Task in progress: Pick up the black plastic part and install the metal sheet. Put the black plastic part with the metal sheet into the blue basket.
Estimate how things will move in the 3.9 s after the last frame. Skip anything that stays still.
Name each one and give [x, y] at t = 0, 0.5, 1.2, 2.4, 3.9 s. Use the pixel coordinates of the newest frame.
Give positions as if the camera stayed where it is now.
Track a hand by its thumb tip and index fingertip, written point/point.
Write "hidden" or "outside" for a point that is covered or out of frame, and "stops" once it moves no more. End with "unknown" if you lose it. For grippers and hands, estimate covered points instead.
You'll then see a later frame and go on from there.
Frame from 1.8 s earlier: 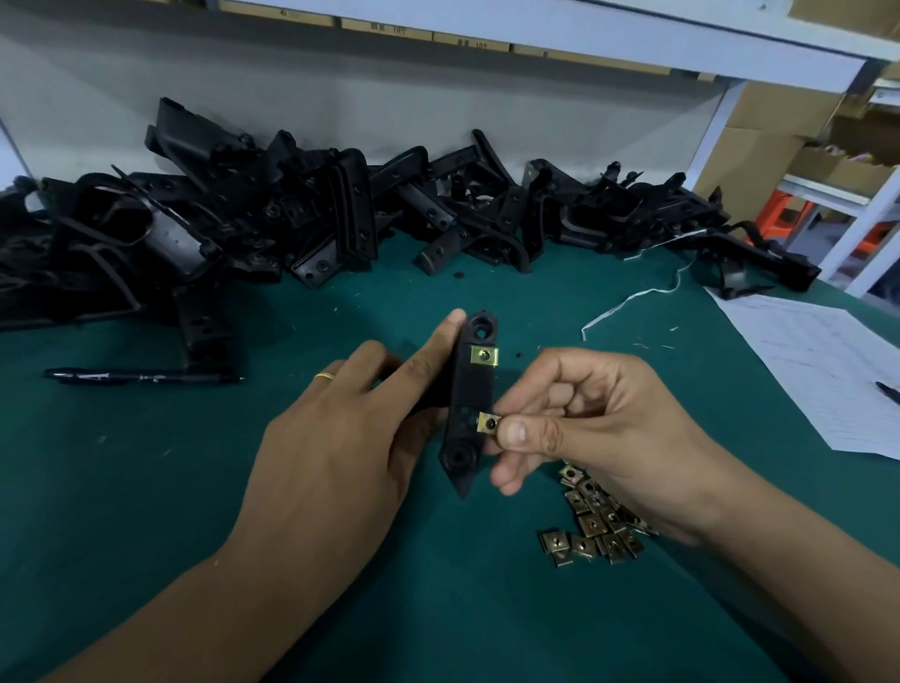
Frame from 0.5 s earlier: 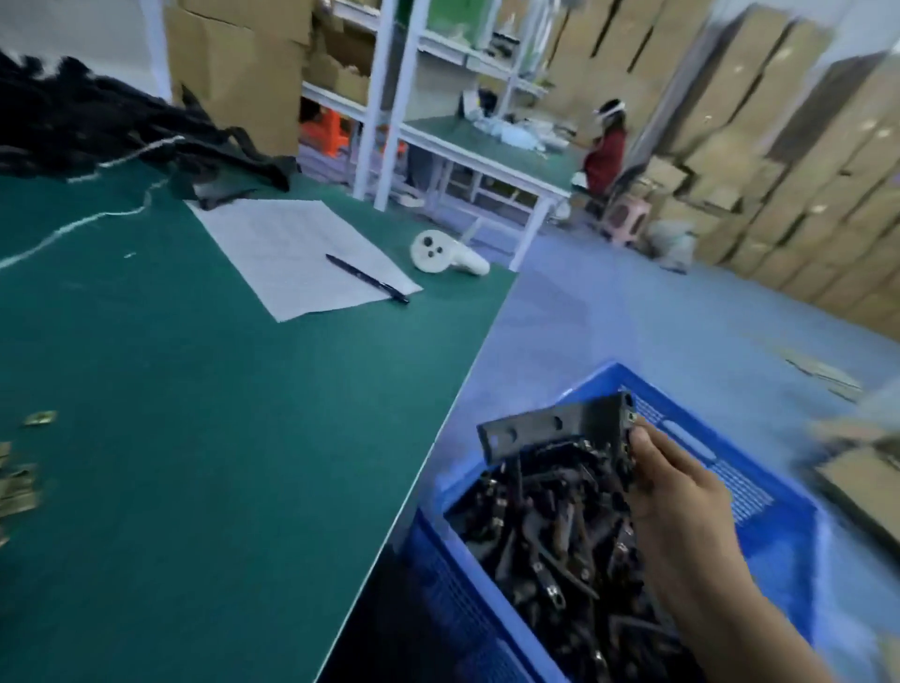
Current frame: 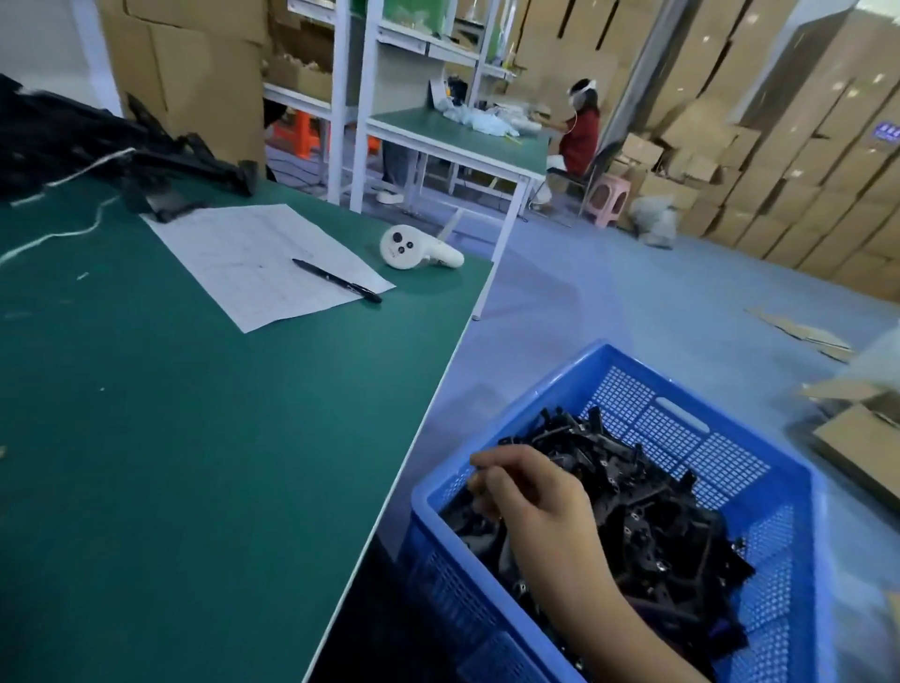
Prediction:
right hand: [495, 472]/[474, 469] outside outside outside outside

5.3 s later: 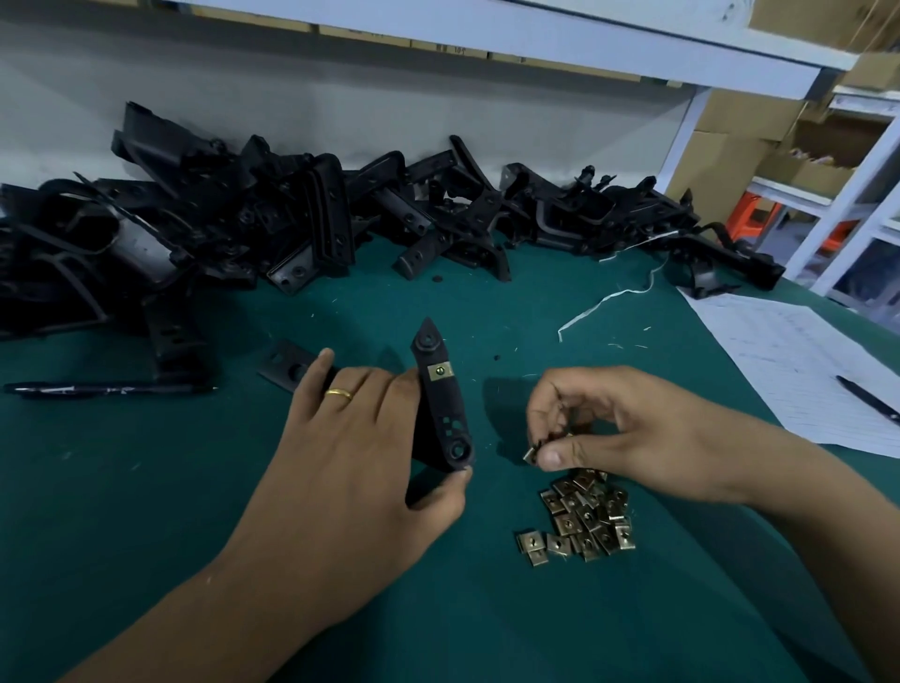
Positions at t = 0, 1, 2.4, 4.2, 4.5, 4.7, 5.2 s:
brass metal clip: [533, 452] [484, 408] [471, 423] hidden hidden hidden hidden
left hand: [465, 474]/[425, 405] [461, 462]/[417, 388] [462, 469]/[420, 401] unknown
right hand: [538, 462]/[544, 450] [499, 393]/[489, 409] [492, 420]/[477, 405] outside [695, 383]/[695, 386] [562, 311]/[567, 314] [496, 272]/[510, 276]

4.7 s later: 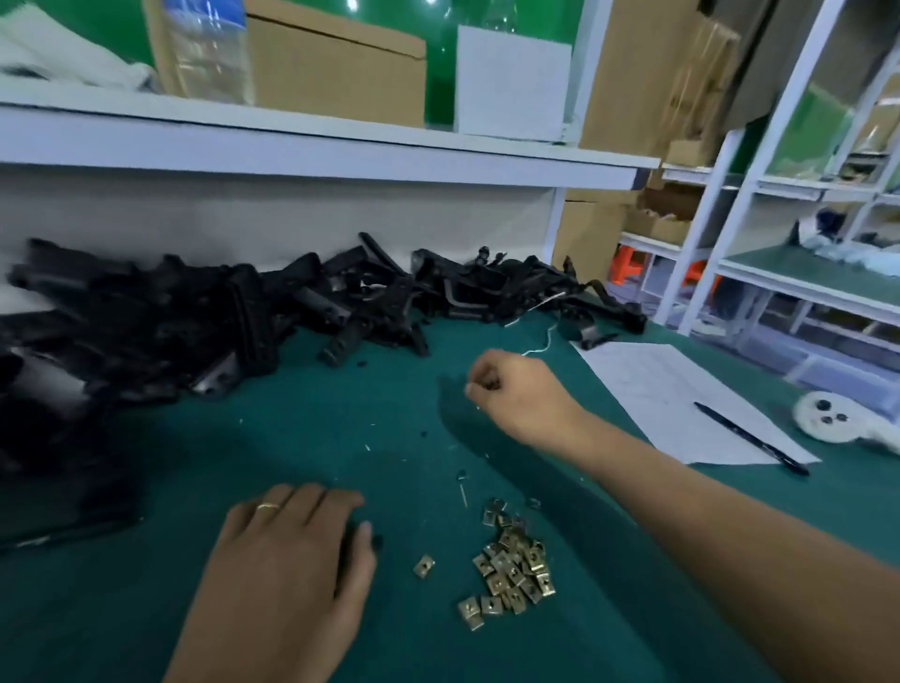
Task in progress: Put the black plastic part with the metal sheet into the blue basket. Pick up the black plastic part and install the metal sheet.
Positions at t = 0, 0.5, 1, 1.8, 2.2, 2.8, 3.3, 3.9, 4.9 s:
black plastic bracket: [404, 334] [399, 331] [379, 486] [349, 479] [346, 478] [359, 484] [366, 491] [382, 517] [359, 486]
brass metal clip: [423, 566] [423, 566] [423, 566] [423, 566] [423, 566] [405, 457] [389, 462] [400, 485] [373, 456]
left hand: [360, 534]/[348, 533] [346, 522]/[342, 525] [350, 499]/[320, 403] [328, 505]/[316, 427] [323, 499]/[313, 425] [331, 502]/[328, 429] [336, 516]/[338, 437] [352, 526]/[376, 456] [324, 508]/[323, 427]
right hand: [470, 384]/[475, 386] [411, 351]/[424, 355] [363, 458]/[385, 475] [415, 535]/[402, 509] [418, 530]/[410, 533] [413, 469]/[400, 453] [402, 471]/[387, 458] [402, 492]/[383, 443] [405, 542]/[405, 518]

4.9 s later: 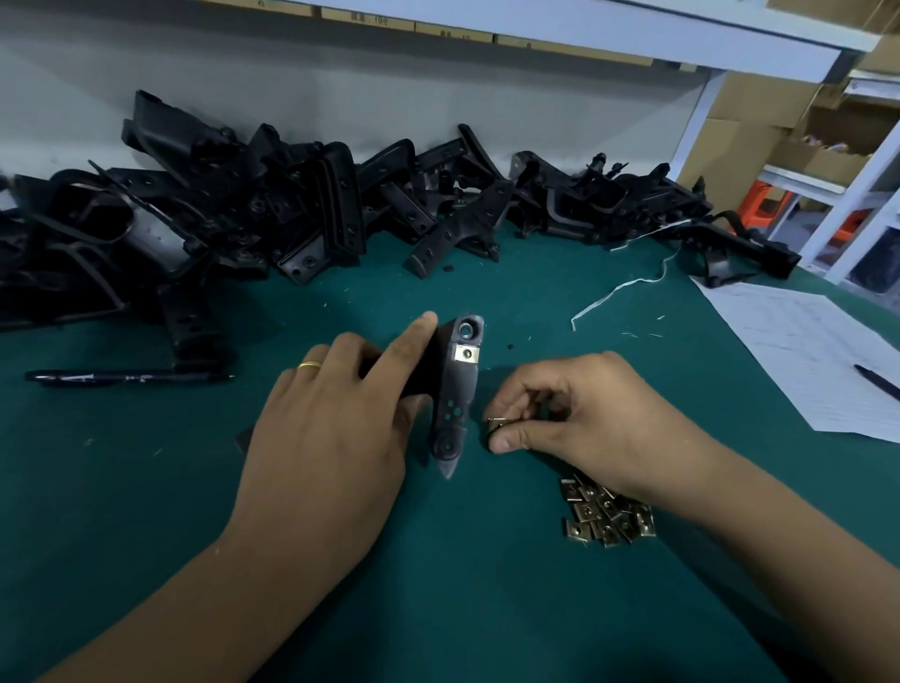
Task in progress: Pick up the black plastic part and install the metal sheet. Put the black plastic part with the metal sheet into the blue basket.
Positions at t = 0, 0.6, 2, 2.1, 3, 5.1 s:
black plastic bracket: [446, 383] [447, 388] [440, 371] [439, 363] [435, 371] hidden
brass metal clip: [465, 353] [465, 357] [454, 338] [451, 330] [448, 338] hidden
brass metal clip: [495, 424] [487, 426] [472, 402] [474, 389] [444, 398] hidden
left hand: [411, 396]/[417, 311] [412, 396]/[417, 315] [408, 382]/[408, 299] [408, 378]/[404, 294] [405, 387]/[397, 304] unknown
right hand: [491, 450]/[494, 425] [495, 424]/[492, 421] [485, 382]/[483, 405] [486, 372]/[483, 401] [457, 386]/[466, 429] unknown

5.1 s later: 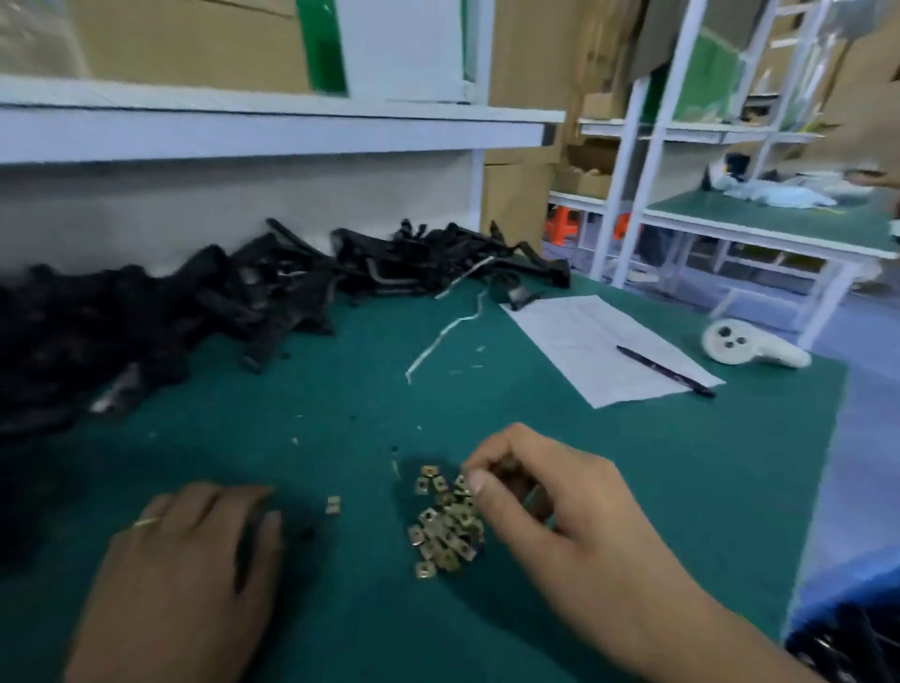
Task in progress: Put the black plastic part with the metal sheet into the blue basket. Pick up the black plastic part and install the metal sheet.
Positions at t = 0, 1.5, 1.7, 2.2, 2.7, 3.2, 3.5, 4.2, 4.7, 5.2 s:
black plastic bracket: [292, 313] [222, 411] [192, 412] [275, 431] [295, 432] [305, 432] [305, 434] [286, 432] [316, 436] [320, 444]
brass metal clip: [333, 504] hidden hidden hidden [342, 389] [343, 406] [339, 409] [315, 415] [356, 427] [350, 423]
brass metal clip: hidden [422, 472] hidden hidden hidden hidden hidden hidden [435, 465] [322, 382]

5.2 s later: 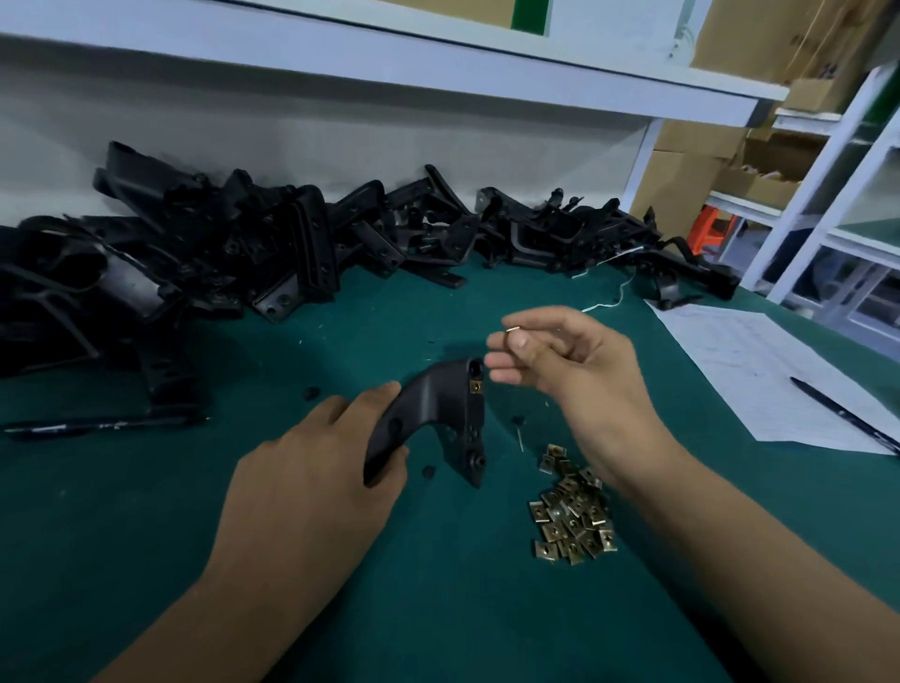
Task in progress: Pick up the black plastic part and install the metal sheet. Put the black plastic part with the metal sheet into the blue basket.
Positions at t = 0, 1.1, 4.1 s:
black plastic bracket: [439, 399] [435, 369] hidden
brass metal clip: [477, 386] [467, 338] hidden
brass metal clip: [512, 334] [494, 394] hidden
left hand: [404, 453]/[396, 390] [418, 437]/[404, 333] unknown
right hand: [519, 342]/[509, 331] [497, 370]/[491, 401] unknown

